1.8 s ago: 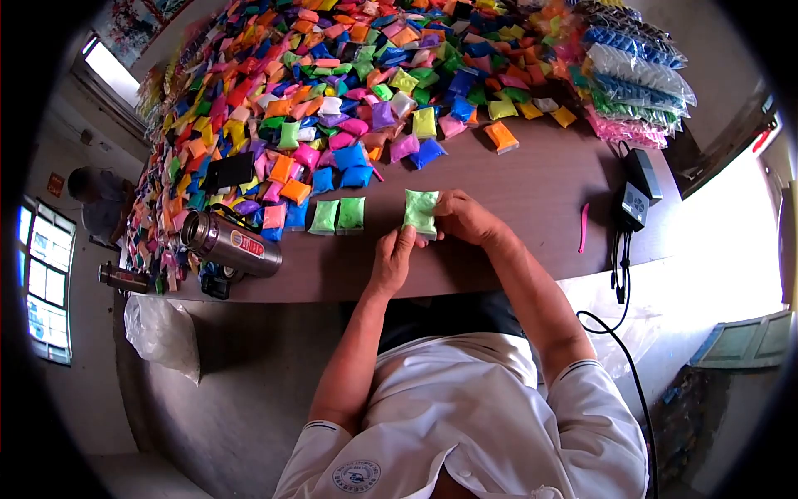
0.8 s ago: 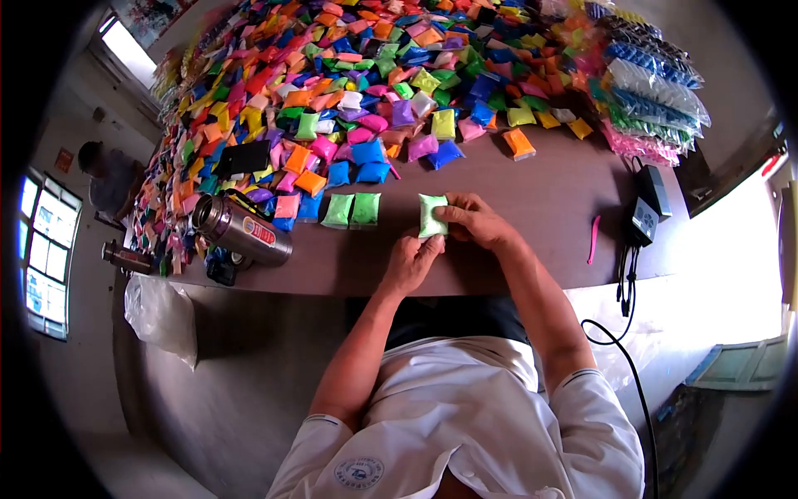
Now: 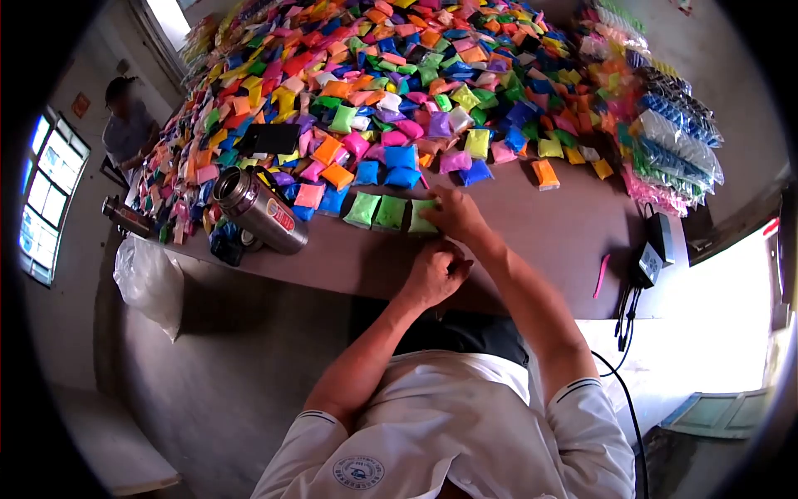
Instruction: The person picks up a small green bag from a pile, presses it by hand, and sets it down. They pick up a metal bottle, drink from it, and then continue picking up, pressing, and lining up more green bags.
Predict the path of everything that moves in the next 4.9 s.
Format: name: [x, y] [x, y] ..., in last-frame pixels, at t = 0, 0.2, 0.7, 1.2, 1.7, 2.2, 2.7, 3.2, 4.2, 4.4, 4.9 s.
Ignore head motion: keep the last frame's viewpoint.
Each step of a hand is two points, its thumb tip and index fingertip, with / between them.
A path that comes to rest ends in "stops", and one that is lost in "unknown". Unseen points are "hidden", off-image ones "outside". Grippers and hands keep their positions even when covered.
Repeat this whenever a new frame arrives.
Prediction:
small light green bag: [342, 119] [342, 119] [342, 119] [337, 118] [455, 196] [466, 241] [474, 242] stops
left hand: [468, 264]/[461, 260] [466, 264]/[461, 261] [467, 266]/[462, 263] [464, 261]/[465, 252] [453, 250]/[459, 255] [464, 252]/[464, 253] [469, 257]/[463, 257] stops
right hand: [425, 214]/[432, 194] [424, 215]/[431, 198] [382, 157]/[385, 149] [341, 129]/[342, 101] [451, 216]/[457, 183] [487, 243]/[485, 225] [482, 248]/[473, 238] [480, 241]/[472, 249] [484, 238]/[476, 254] [477, 247]/[476, 262] [475, 248]/[472, 254]

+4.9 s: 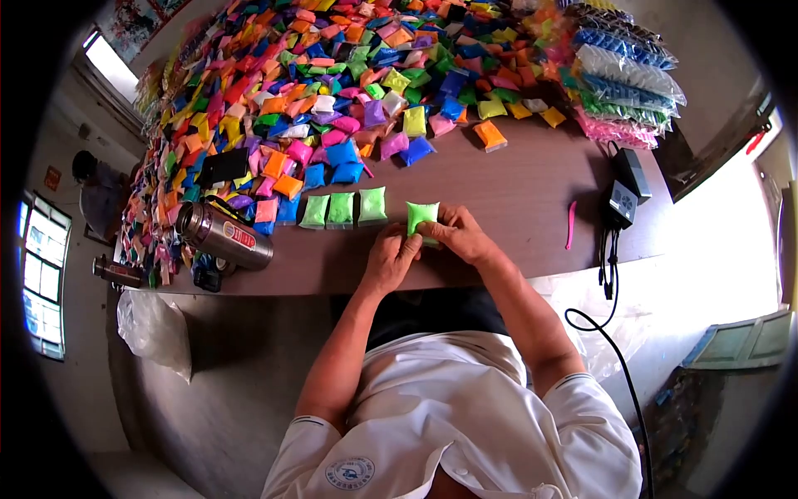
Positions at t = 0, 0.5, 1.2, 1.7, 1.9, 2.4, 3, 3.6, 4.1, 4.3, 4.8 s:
right hand: [419, 224]/[420, 230] [429, 219]/[419, 225] [429, 216]/[409, 212] [416, 223]/[413, 223] [419, 217]/[417, 221] [424, 215]/[421, 221] [424, 219]/[419, 218] [423, 222]/[416, 217] [421, 225]/[415, 218] [422, 217]/[417, 213] [430, 216]/[418, 209]

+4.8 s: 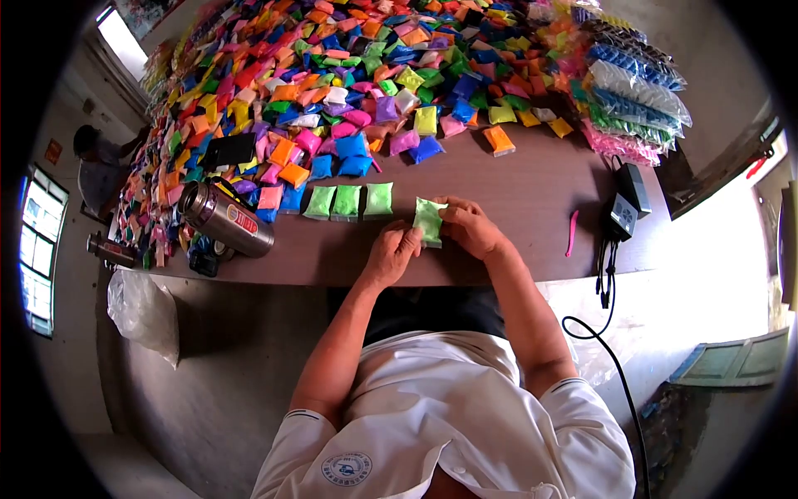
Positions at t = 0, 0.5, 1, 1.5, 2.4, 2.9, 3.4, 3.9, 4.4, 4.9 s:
small light green bag: [379, 200] [379, 200] [379, 200] [379, 200] [351, 196] [341, 199] [353, 197] stops
small light green bag: [429, 221] [428, 220] [424, 195] [406, 195] [365, 194] [367, 194] [368, 194] [374, 181] [370, 197] [372, 197]
small light green bag: [347, 202] [347, 202] [347, 202] [347, 202] [328, 198] [325, 199] [325, 198] [321, 200] [329, 199] [329, 199]
left hand: [419, 228]/[411, 252] [415, 225]/[412, 251] [426, 238]/[414, 248] [428, 242]/[418, 246] [425, 245]/[418, 245] [421, 244]/[423, 234] [424, 243]/[416, 245] [424, 243]/[424, 235] [425, 241]/[414, 247] [426, 242]/[413, 249]
right hand: [438, 214]/[426, 206] [426, 224]/[426, 223] [421, 195]/[425, 185] [416, 194]/[421, 168] [358, 196]/[352, 178] [331, 201]/[324, 186] [366, 196]/[360, 183] [323, 209]/[310, 195] [370, 188]/[362, 180] [368, 196]/[362, 184]

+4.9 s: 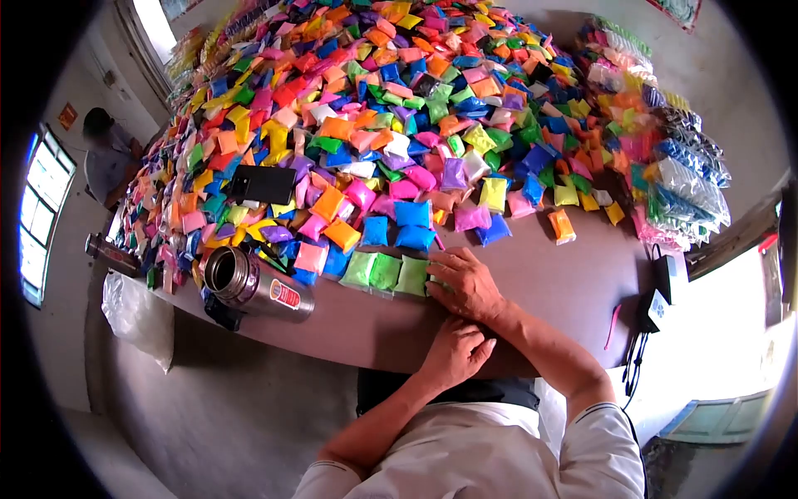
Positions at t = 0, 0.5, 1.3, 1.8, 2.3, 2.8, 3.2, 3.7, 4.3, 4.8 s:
small light green bag: [455, 145] [455, 145] [457, 141] [497, 249] [497, 324] [498, 327] [500, 325] [496, 321] [498, 322] [501, 315]
left hand: [492, 342]/[478, 346] [493, 342]/[482, 345] [491, 343]/[483, 342] [492, 339]/[485, 340] [493, 337]/[481, 340] [494, 344]/[479, 343] [498, 341]/[485, 342] [492, 336]/[488, 331] [489, 334]/[479, 339] [497, 343]/[484, 344]
right hand: [436, 284]/[431, 270] [425, 232]/[423, 225] [448, 147]/[459, 124] [515, 237]/[500, 229] [503, 332]/[493, 321] [501, 339]/[493, 330] [504, 329]/[493, 319] [499, 331]/[489, 324] [504, 324]/[492, 328] [503, 312]/[499, 311]

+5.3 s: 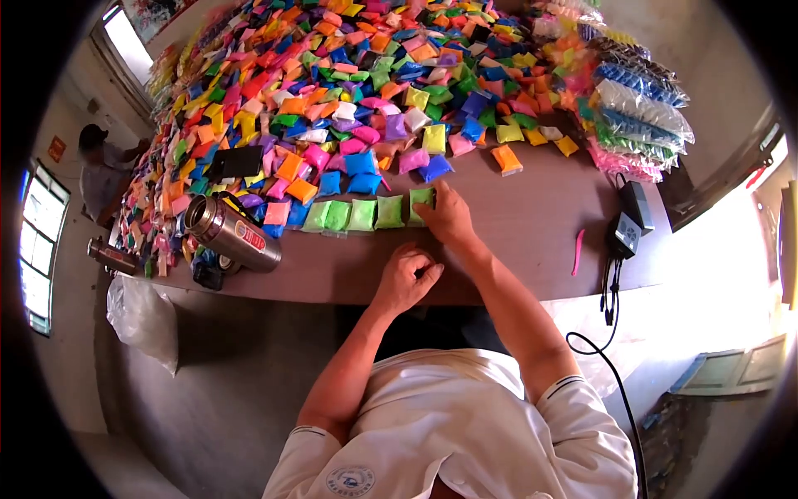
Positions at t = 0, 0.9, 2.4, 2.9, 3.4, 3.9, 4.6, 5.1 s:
small light green bag: hidden hidden [474, 58] [446, 160] [437, 243] stops
left hand: [441, 267]/[431, 269] [442, 267]/[429, 272] [440, 267]/[433, 266] [427, 254]/[429, 264] [436, 261]/[431, 262] stops
right hand: [417, 205]/[432, 188] [434, 183]/[438, 182] [475, 64]/[480, 66] [461, 156]/[452, 147] [436, 247]/[431, 231] [438, 250]/[432, 253] stops

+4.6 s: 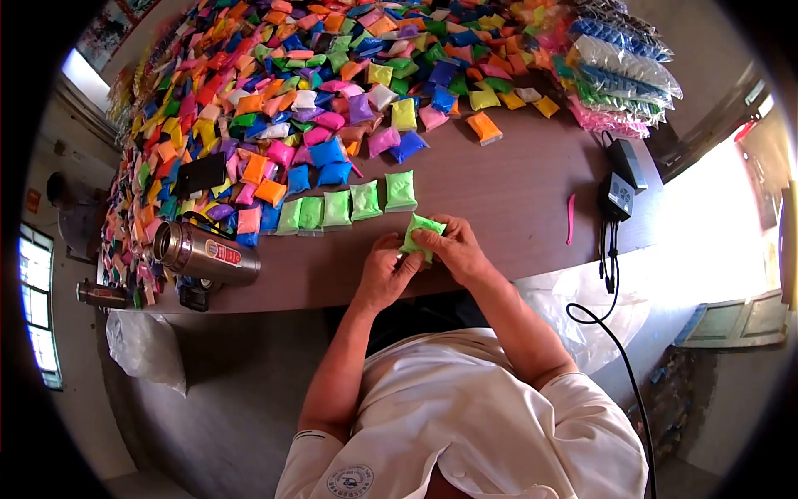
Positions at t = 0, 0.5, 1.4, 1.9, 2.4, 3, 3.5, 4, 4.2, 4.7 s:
small light green bag: [421, 235] [419, 231] [421, 232] [423, 235] [420, 229] [435, 187] [427, 188] [421, 192] stops
right hand: [418, 232]/[413, 234] [418, 236]/[412, 239] [421, 224]/[416, 228] [422, 225]/[415, 234] [419, 235]/[413, 237] [433, 188]/[446, 174] [432, 190]/[438, 172] [404, 203]/[403, 179] [405, 201]/[401, 176] [427, 202]/[429, 181]

